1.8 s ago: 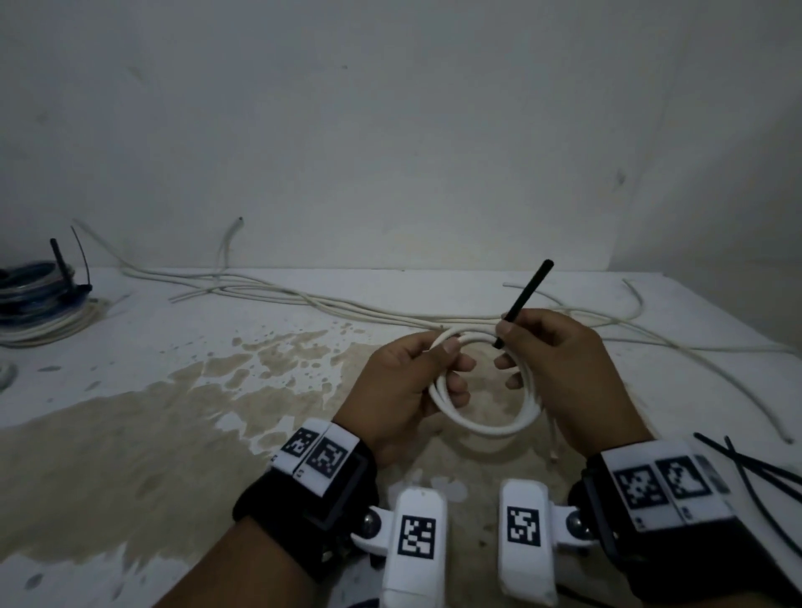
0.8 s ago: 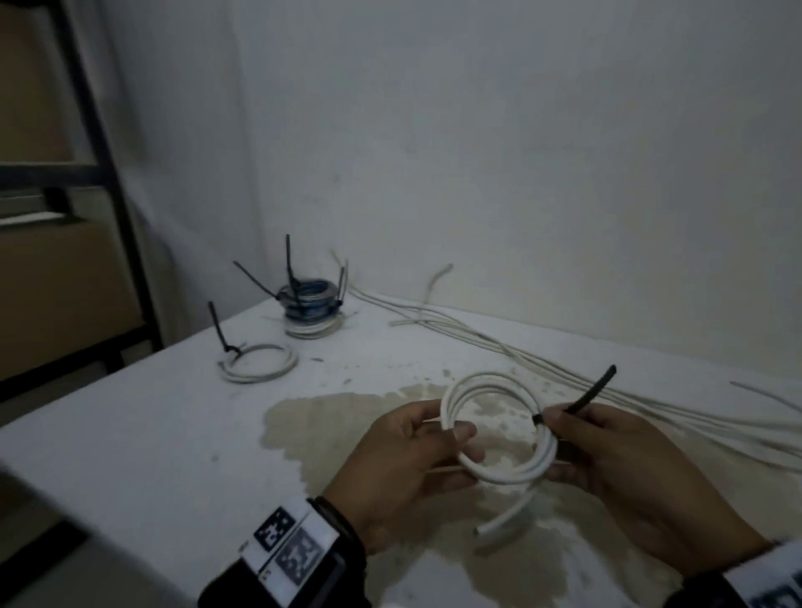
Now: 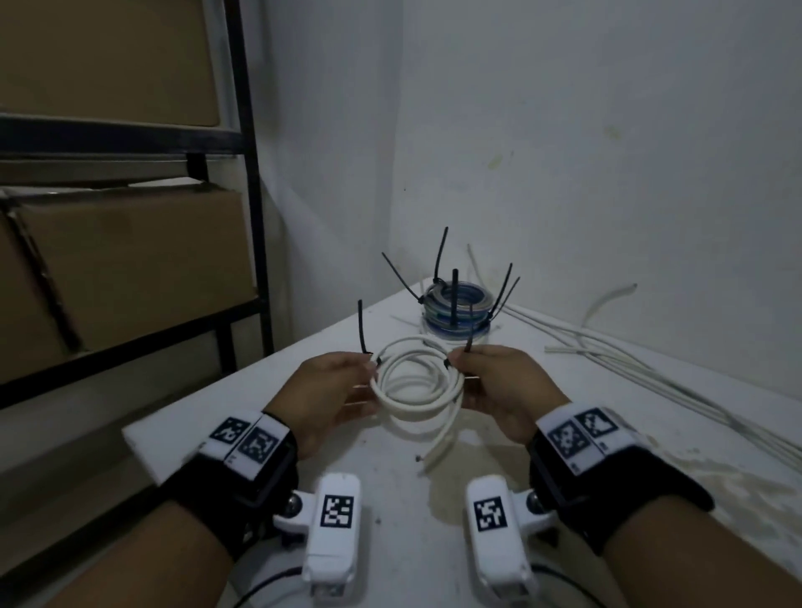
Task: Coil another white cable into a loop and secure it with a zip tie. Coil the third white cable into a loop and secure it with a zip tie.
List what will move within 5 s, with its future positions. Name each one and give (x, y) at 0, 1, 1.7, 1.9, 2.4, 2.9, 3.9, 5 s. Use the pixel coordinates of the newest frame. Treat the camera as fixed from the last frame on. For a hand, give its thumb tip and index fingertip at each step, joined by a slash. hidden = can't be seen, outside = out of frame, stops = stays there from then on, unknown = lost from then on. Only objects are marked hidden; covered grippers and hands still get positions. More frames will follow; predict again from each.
white cable coil with black zip tie: (417, 379) (403, 373) (382, 366) stops
left hand: (374, 367)/(383, 368) (371, 378)/(376, 380) (359, 343)/(365, 351) (520, 377)/(537, 389) outside outside outside/(770, 374) outside
right hand: (448, 359)/(444, 364) (434, 358)/(439, 374) (562, 410)/(563, 420) (706, 463)/(710, 482) outside outside unknown

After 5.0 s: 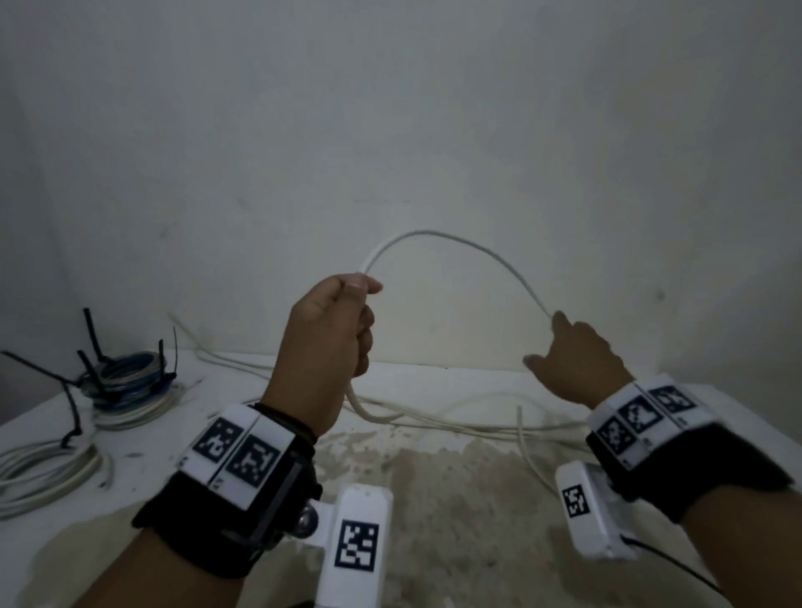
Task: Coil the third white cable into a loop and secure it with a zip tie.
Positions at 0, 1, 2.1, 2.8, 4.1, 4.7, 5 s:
white cable: (457, 239) (370, 371) (320, 388) (309, 400) (283, 307) (277, 412) (287, 443)
left hand: (355, 280)/(381, 292) (280, 278)/(320, 269) (312, 368)/(324, 413) (298, 381)/(328, 395) (169, 312)/(217, 316) (232, 362)/(245, 385) (285, 372)/(303, 399)
right hand: (523, 354)/(556, 316) (394, 413)/(401, 419) (333, 396)/(350, 389) (329, 387)/(322, 391) (452, 385)/(447, 384) (344, 514)/(377, 521) (308, 521)/(344, 535)

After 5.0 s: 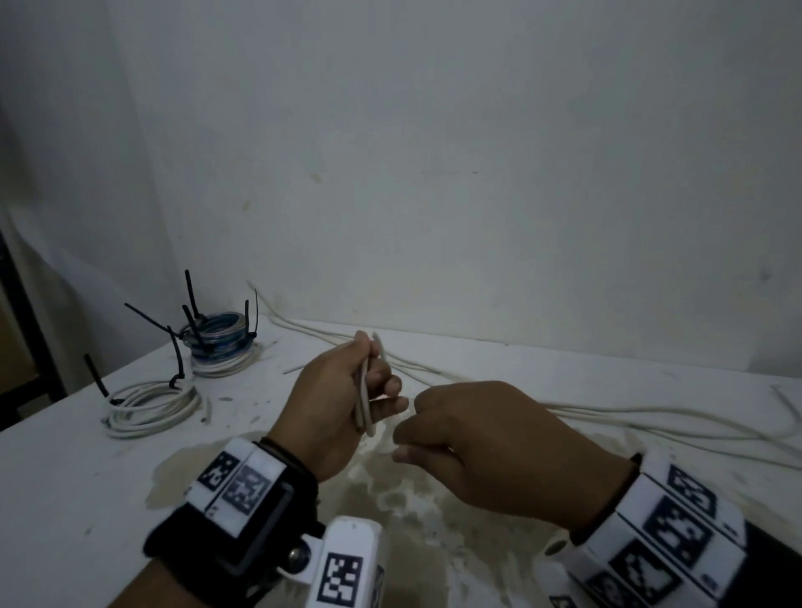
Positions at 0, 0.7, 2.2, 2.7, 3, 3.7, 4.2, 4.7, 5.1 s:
white cable: (368, 389) (449, 424) (573, 328) (620, 372) (584, 426) (580, 474) (579, 488) (583, 471) (639, 493)
left hand: (366, 327)/(383, 351) (451, 379)/(463, 407) (508, 323)/(506, 370) (511, 385)/(528, 386) (500, 385)/(516, 375) (540, 409)/(575, 427) (560, 418)/(566, 444) (537, 415)/(568, 421) (618, 411)/(630, 451)
right hand: (394, 454)/(423, 473) (467, 346)/(458, 358) (611, 260)/(587, 287) (683, 341)/(661, 356) (642, 395)/(615, 401) (590, 423)/(584, 454) (623, 407)/(622, 386) (601, 430)/(575, 424) (645, 431)/(614, 423)

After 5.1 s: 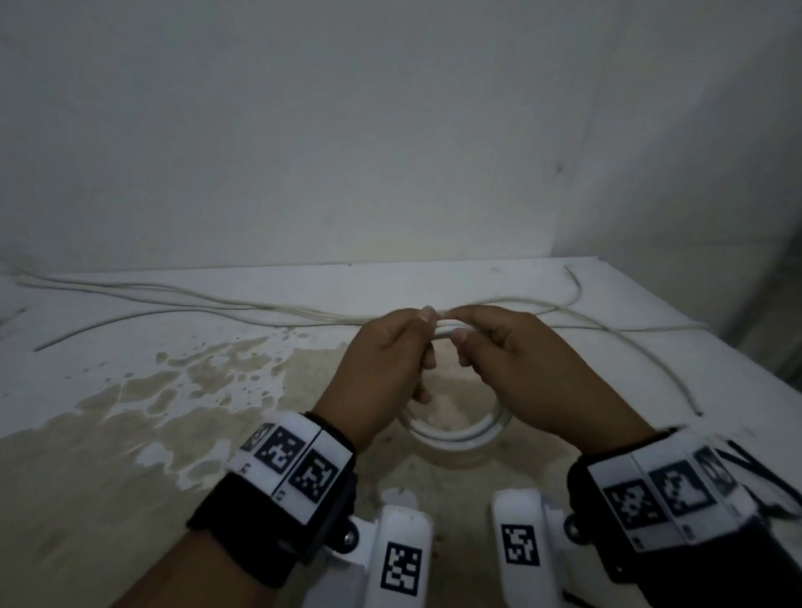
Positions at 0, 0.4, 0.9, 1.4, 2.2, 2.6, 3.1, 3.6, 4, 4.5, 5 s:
white cable: (454, 386) (502, 424) (461, 406) (408, 376) (402, 367) (394, 379) (390, 394) (402, 395) (407, 395) stops
black zip tie: hidden hidden (670, 443) (486, 289) (405, 327) (384, 332) (371, 336) (396, 344) (412, 332) stops
left hand: (432, 309)/(446, 347) (469, 353)/(487, 371) (423, 345)/(422, 374) (366, 335)/(377, 334) (386, 335)/(396, 340) (379, 320)/(401, 336) (371, 319)/(379, 305) (389, 325)/(396, 303) (394, 328)/(413, 319) (394, 330)/(415, 336) (396, 331)/(416, 340)
right hand: (455, 324)/(428, 323) (579, 361)/(590, 386) (699, 501)/(718, 491) (521, 310)/(512, 335) (414, 326)/(411, 336) (399, 332)/(387, 344) (388, 345)/(374, 339) (420, 321)/(411, 296) (423, 312)/(410, 295) (425, 311)/(410, 297) (418, 318)/(406, 299)

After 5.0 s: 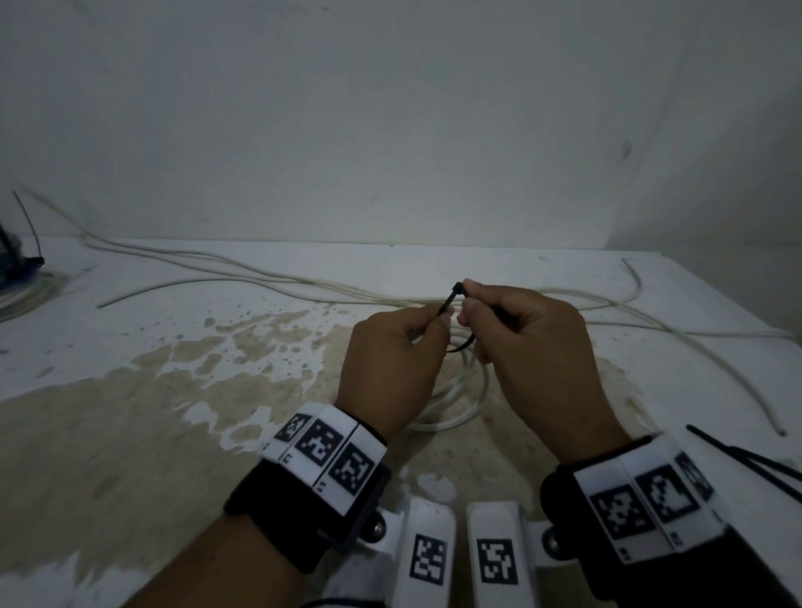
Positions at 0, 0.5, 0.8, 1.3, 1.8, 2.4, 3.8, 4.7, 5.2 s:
white cable: (451, 382) (468, 390) (460, 390) (469, 390) (465, 377) (476, 378) (484, 397) (476, 408) (477, 412)
black zip tie: (457, 316) (472, 325) (473, 352) (475, 308) (481, 317) (490, 300) (493, 310) (489, 319) (487, 312)
left hand: (443, 311)/(462, 323) (462, 317)/(478, 318) (456, 317)/(476, 341) (467, 321)/(483, 349) (464, 314)/(474, 339) (486, 321)/(480, 302) (472, 328)/(470, 341) (480, 334)/(490, 327) (468, 331)/(467, 334)
right hand: (467, 299)/(456, 278) (477, 288)/(467, 279) (459, 307)/(451, 309) (459, 309)/(452, 316) (469, 305)/(465, 317) (472, 298)/(469, 302) (487, 298)/(476, 310) (484, 309)/(471, 307) (469, 321)/(471, 329)

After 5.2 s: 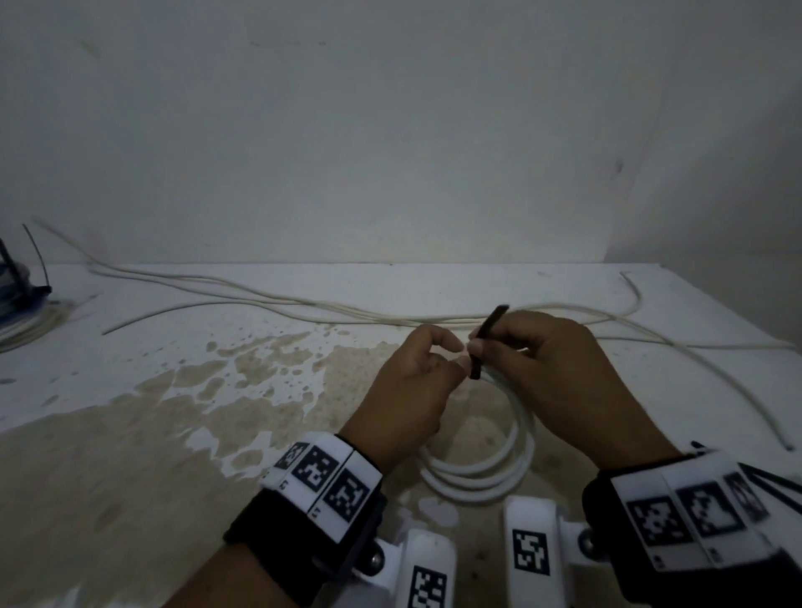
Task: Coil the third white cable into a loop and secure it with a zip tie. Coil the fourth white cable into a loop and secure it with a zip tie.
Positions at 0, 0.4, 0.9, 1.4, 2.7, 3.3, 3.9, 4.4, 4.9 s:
white cable: (477, 434) (477, 427) (479, 426) (467, 396) outside outside outside stops
black zip tie: (484, 333) (480, 341) (468, 351) (442, 315) outside outside outside outside outside
left hand: (466, 352)/(465, 355) (466, 348)/(475, 341) (463, 344)/(470, 337) (433, 345)/(447, 342) outside outside outside outside (133, 322)/(140, 307)
right hand: (467, 342)/(469, 351) (471, 342)/(465, 347) (469, 332)/(460, 327) (481, 333)/(464, 321) outside outside outside outside (343, 329)/(358, 353)

